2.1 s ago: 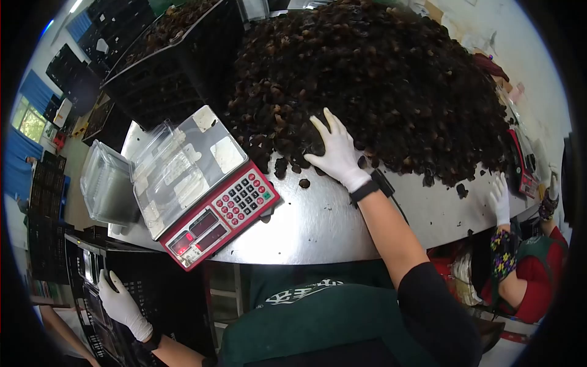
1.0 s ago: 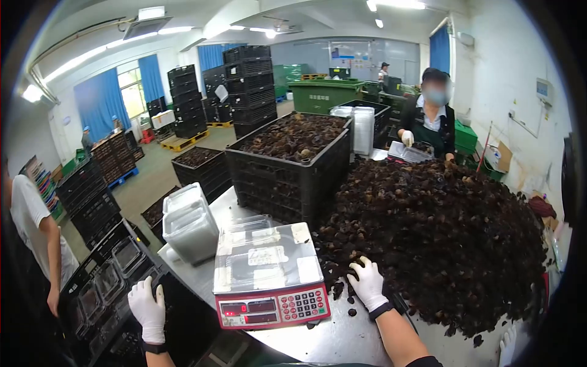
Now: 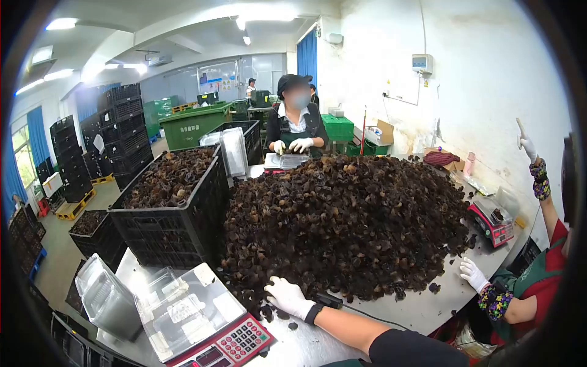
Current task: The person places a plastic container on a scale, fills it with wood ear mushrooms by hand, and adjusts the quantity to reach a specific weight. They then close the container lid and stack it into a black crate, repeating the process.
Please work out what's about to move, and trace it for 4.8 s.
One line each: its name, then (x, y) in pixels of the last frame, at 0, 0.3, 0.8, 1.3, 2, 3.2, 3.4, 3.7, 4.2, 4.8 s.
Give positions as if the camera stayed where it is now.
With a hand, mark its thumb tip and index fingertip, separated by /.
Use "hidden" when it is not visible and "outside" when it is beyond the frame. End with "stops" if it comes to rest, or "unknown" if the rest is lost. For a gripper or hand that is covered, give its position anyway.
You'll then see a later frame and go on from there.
handful of wood ear mushrooms: hidden (279, 278) (273, 265) (177, 308) (186, 319) stops

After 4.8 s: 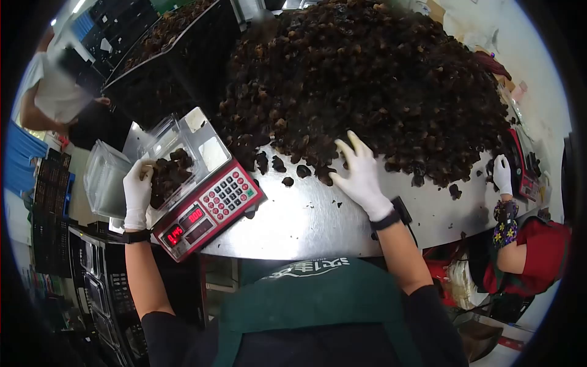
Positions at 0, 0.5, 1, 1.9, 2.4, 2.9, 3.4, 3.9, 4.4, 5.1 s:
clear plastic clamshell container: (171, 163) (166, 156) (155, 168) (152, 165) (156, 172) (169, 161) (178, 155) (175, 159) stops
handful of wood ear mushrooms: hidden (303, 142) (294, 116) (160, 170) (161, 174) hidden hidden hidden hidden hidden
small piece of wood ear mushroom: hidden hidden hidden hidden hidden hidden (260, 161) (282, 163) (278, 205) hidden
left hand: (149, 169)/(151, 162) (158, 185)/(153, 167) (129, 200)/(123, 186) (137, 186)/(130, 169) (123, 175)/(123, 161) (164, 177)/(155, 158) (167, 173)/(153, 145) (231, 206)/(229, 182) (270, 221)/(268, 199) (274, 215)/(268, 200)
right hand: (334, 176)/(339, 142) (298, 154)/(298, 143) (291, 108)/(294, 104) (171, 178)/(154, 150) (181, 167)/(169, 136) (299, 147)/(303, 120) (264, 171)/(258, 154) (272, 164)/(275, 157) (273, 207)/(271, 205) (285, 218)/(285, 207)

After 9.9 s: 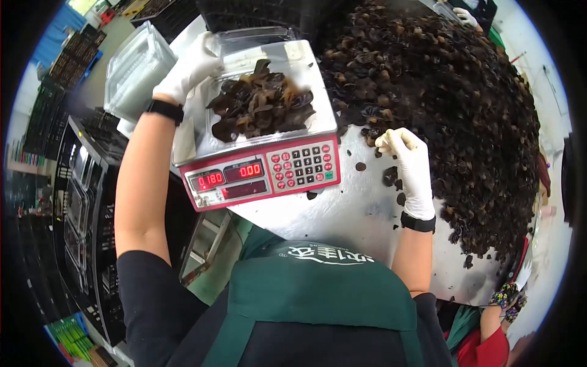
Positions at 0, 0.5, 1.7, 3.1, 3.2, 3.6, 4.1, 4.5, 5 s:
clear plastic clamshell container: (259, 92) (253, 96) (292, 136) (83, 250) (79, 244) hidden hidden hidden hidden
clear plastic clamshell container: hidden hidden hidden hidden hidden hidden hidden (137, 50) (159, 1)
left hand: (219, 59)/(211, 38) (190, 118)/(210, 93) (234, 185)/(209, 139) (88, 220)/(96, 222) (72, 191)/(75, 188) (127, 84)/(126, 84) (130, 87)/(128, 83) (121, 81)/(119, 80) (145, 64)/(147, 58)
right hand: (385, 132)/(378, 139) (298, 113)/(293, 94) (334, 147)/(325, 122) (371, 166)/(360, 151) (393, 180)/(383, 166) (388, 252)/(387, 243) (392, 246)/(390, 239) (392, 245)/(388, 239) (413, 177)/(436, 150)

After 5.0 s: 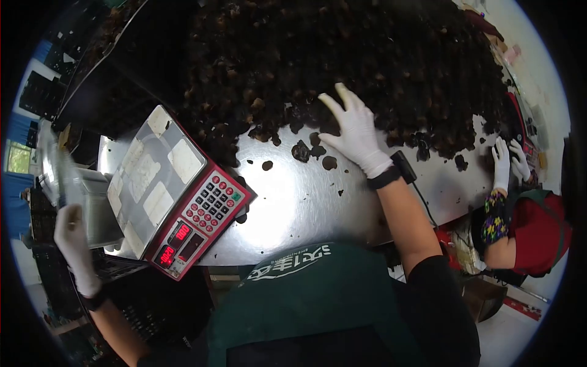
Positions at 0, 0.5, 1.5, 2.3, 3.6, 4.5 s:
clear plastic clamshell container: (55, 170) (142, 168) (135, 172) (121, 181) (143, 162) (140, 165)
handful of wood ear mushrooms: hidden (309, 103) (311, 112) (193, 96) (160, 168) (153, 175)
left hand: (77, 212)/(76, 207) (161, 221)/(144, 200) (140, 220)/(130, 207) (144, 228)/(141, 224) (162, 186)/(163, 179) (144, 212)/(136, 195)
right hand: (324, 135)/(323, 95) (299, 116)/(299, 101) (306, 119)/(306, 107) (175, 75)/(169, 88) (296, 156)/(293, 146) (278, 85)/(261, 92)

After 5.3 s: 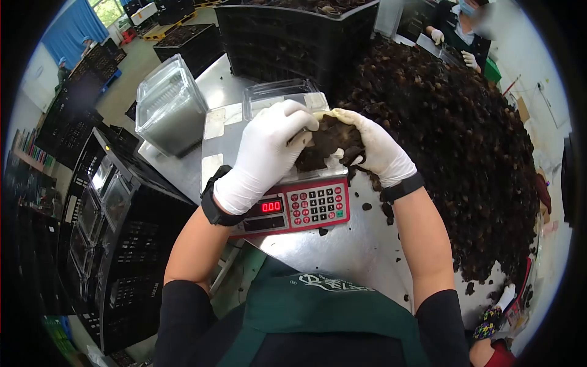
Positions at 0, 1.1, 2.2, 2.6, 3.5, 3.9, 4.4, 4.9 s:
clear plastic clamshell container: (292, 133) (292, 133) (309, 136) (294, 137) (294, 137) (288, 135) (296, 134) (288, 138)
handful of wood ear mushrooms: (328, 142) (292, 128) (303, 147) (303, 147) (303, 147) hidden hidden hidden
small clump of wood ear mushrooms: hidden hidden (398, 206) (399, 205) (394, 156) (300, 133) (331, 106) (304, 140)
left hand: (302, 138)/(313, 124) (282, 119)/(281, 102) (311, 163)/(325, 132) (285, 173)/(288, 135) (236, 175)/(235, 143) (278, 160)/(285, 127) (264, 159)/(268, 125) (221, 136)/(222, 105)
right hand: (341, 108)/(317, 117) (300, 126)/(286, 100) (405, 230)/(417, 210) (403, 212)/(407, 200) (390, 162)/(388, 150) (300, 151)/(287, 129) (322, 117)/(321, 107) (305, 148)/(296, 132)

